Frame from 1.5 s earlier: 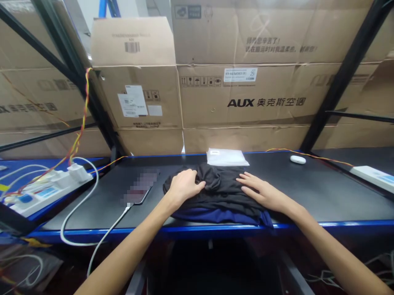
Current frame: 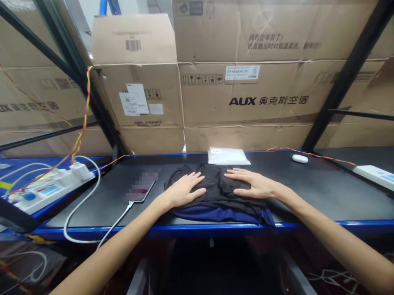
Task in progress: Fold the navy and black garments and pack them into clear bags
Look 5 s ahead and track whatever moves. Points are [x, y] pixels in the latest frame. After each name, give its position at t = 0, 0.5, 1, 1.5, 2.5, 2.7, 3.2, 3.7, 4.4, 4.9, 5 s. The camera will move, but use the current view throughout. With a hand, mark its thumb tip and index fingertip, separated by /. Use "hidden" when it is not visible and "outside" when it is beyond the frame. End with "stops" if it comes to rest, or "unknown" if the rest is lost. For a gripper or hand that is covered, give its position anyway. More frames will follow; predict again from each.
black garment: [233, 184] [235, 183] [233, 184] [232, 183] [225, 181] [219, 184] [214, 178] [214, 175] [213, 171] [213, 167] [213, 167]
clear plastic bag: [228, 157] [228, 156] [216, 160] [208, 162] [211, 165] stops
left hand: [205, 191]/[205, 178] [216, 173]/[218, 167] [203, 174]/[212, 172] [199, 176]/[209, 173] [204, 175]/[207, 168] [205, 177]/[211, 170] [205, 176]/[209, 174] [205, 176]/[207, 174] stops
right hand: [235, 193]/[225, 175] [235, 193]/[225, 176] [238, 198]/[226, 175] [239, 189]/[226, 176] [233, 188]/[220, 178] [228, 193]/[214, 182] [220, 179]/[212, 174] [216, 183]/[211, 174] [218, 181]/[214, 172] [214, 174]/[212, 170] [218, 177]/[213, 168]

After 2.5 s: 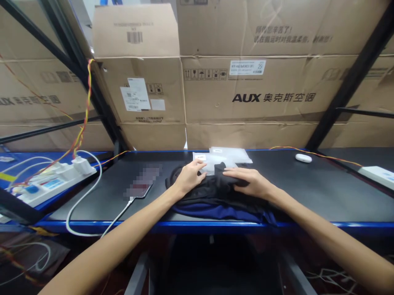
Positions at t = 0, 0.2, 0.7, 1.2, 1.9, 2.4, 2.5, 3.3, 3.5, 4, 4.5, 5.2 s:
black garment: [227, 179] [220, 182] [215, 175] [215, 172] [214, 169] [214, 165] [215, 165] [213, 167] [210, 165] [214, 164] [215, 164] [213, 163]
left hand: [205, 173]/[209, 165] [206, 174]/[212, 167] [206, 173]/[210, 172] [206, 173]/[208, 172] [204, 173]/[206, 172] [204, 175]/[206, 174] [203, 174]/[206, 174] [195, 167]/[197, 167] [188, 168]/[198, 163] [208, 172]/[209, 168] [206, 170]/[207, 172] [218, 178]/[220, 177]
right hand: [234, 186]/[222, 175] [229, 191]/[215, 180] [221, 177]/[213, 172] [217, 181]/[212, 171] [219, 179]/[215, 169] [215, 172]/[213, 168] [219, 174]/[214, 166] [231, 173]/[223, 171] [236, 173]/[227, 169] [229, 174]/[223, 175] [227, 177]/[221, 178] [226, 176]/[220, 177]

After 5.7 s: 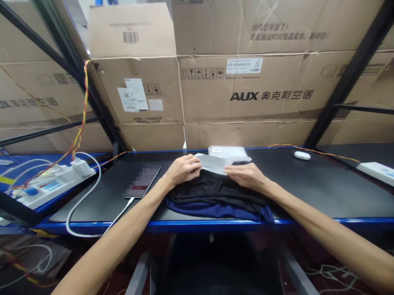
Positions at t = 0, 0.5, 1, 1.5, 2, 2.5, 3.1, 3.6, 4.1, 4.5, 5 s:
black garment: [212, 164] [212, 162] [210, 163] [187, 152] stops
clear plastic bag: [212, 164] [211, 162] [210, 163] [185, 153] stops
black garment: [212, 188] [212, 188] [212, 188] [212, 188] [212, 188] [212, 188] [218, 181] [219, 180] [219, 181] [217, 183] [217, 179]
left hand: [200, 168]/[201, 170] [184, 164]/[185, 165] [198, 167]/[205, 162] [188, 160]/[187, 158] [209, 186]/[212, 171] [208, 187]/[211, 172] [204, 163]/[204, 161] [200, 164]/[205, 166] [198, 178]/[203, 177] [186, 202]/[188, 198] [189, 180]/[188, 184]
right hand: [230, 174]/[224, 175] [236, 170]/[229, 171] [228, 173]/[222, 171] [225, 187]/[218, 175] [225, 185]/[218, 171] [226, 188]/[218, 172] [237, 167]/[236, 167] [243, 169]/[237, 167] [242, 186]/[235, 180] [252, 205]/[245, 201] [250, 180]/[247, 181]

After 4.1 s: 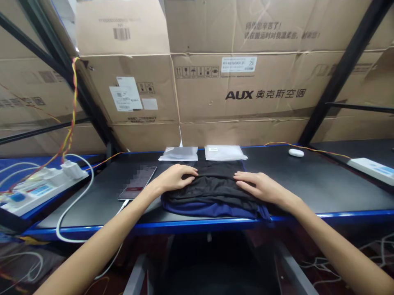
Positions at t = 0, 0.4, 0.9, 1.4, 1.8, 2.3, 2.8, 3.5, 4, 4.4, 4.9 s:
black garment: [214, 181] [213, 183] [212, 179] [213, 176] [203, 176] [200, 176] [217, 178] [216, 177] [215, 178] [218, 175] [232, 175]
left hand: [194, 178]/[200, 177] [182, 203]/[185, 199] [186, 180]/[184, 184] [186, 172]/[184, 173] [177, 177]/[162, 182] [171, 175]/[165, 178] [210, 173]/[209, 171] [200, 166]/[200, 171] [199, 178]/[185, 184] [206, 168]/[202, 166] [251, 195]/[250, 183]
right hand: [239, 185]/[232, 179] [248, 204]/[242, 200] [247, 178]/[244, 180] [243, 178]/[247, 181] [218, 188]/[211, 180] [210, 198]/[202, 184] [230, 188]/[223, 179] [238, 183]/[232, 174] [238, 183]/[231, 174] [252, 178]/[245, 166] [264, 181]/[257, 177]

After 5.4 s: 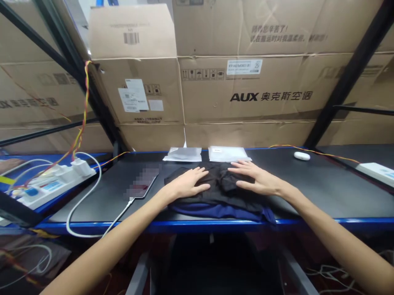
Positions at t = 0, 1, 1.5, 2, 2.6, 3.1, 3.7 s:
black garment: [231, 179] [232, 180] [231, 180] [232, 177] [228, 170] [223, 177] [221, 178]
clear plastic bag: [228, 154] [228, 153] [214, 158] [210, 158] [215, 160] stops
left hand: [210, 187]/[209, 173] [219, 170]/[222, 162] [203, 172]/[214, 170] [206, 168]/[205, 173] [210, 172]/[211, 169] [209, 172]/[214, 169] [207, 171]/[212, 165]
right hand: [237, 185]/[228, 170] [238, 190]/[228, 175] [238, 190]/[226, 176] [237, 184]/[228, 179] [235, 176]/[227, 170] [229, 192]/[217, 176] [230, 195]/[215, 181]

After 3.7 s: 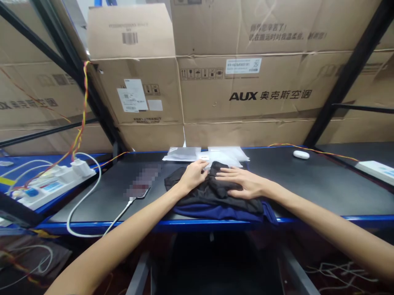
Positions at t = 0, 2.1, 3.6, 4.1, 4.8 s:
black garment: [220, 177] hidden [216, 161] stops
left hand: [207, 171]/[212, 164] [204, 171]/[207, 171] stops

